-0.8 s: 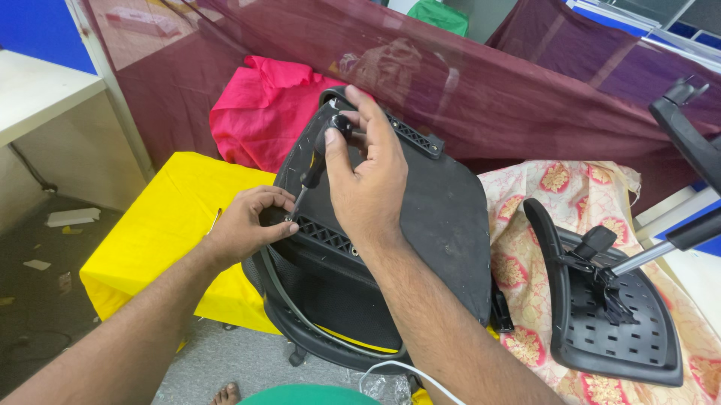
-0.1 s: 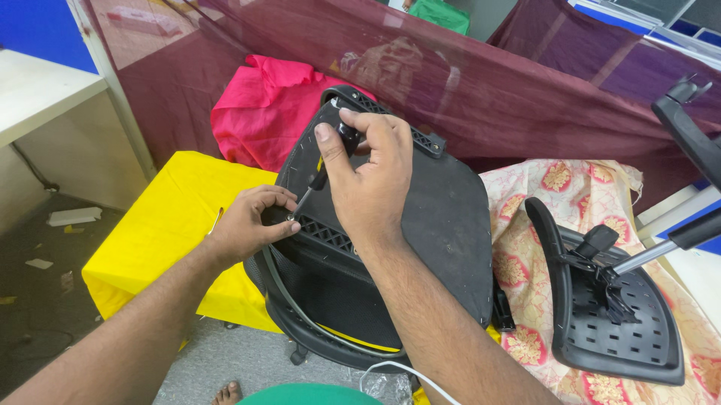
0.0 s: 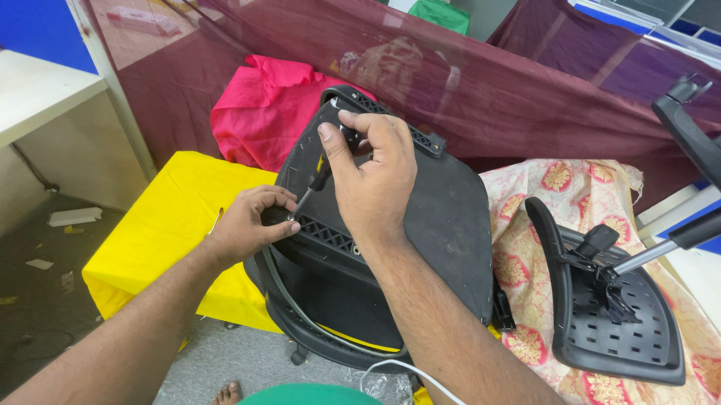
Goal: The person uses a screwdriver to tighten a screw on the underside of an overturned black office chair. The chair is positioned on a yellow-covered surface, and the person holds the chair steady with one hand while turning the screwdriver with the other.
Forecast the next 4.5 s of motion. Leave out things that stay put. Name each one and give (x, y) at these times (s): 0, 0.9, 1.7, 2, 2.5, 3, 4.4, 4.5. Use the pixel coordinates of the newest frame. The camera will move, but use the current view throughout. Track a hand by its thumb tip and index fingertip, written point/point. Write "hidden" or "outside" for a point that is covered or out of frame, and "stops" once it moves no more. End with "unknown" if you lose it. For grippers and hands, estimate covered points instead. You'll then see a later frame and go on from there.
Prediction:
right hand: (327, 133)/(343, 120) (315, 132)/(330, 112) (337, 134)/(352, 92) (324, 131)/(334, 116) (321, 131)/(333, 116) (321, 132)/(332, 115) (325, 134)/(333, 104) (325, 134)/(334, 110)

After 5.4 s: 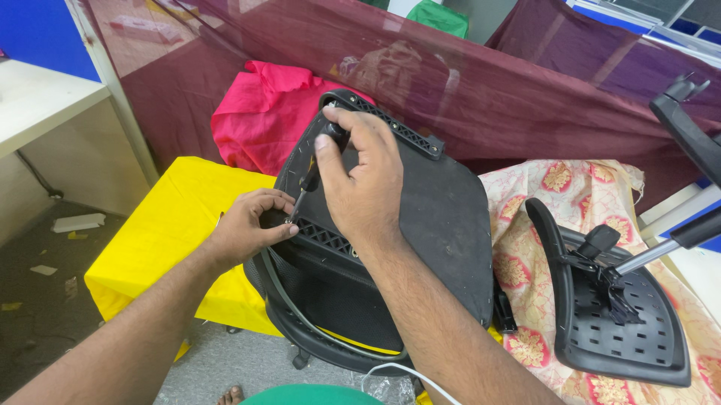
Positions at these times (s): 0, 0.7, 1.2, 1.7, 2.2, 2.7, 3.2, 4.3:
right hand: (323, 139)/(326, 111) (320, 135)/(331, 121) (316, 137)/(328, 120) (318, 140)/(327, 120) (322, 137)/(331, 118) (323, 137)/(330, 116) (321, 141)/(331, 120) (329, 133)/(344, 93)

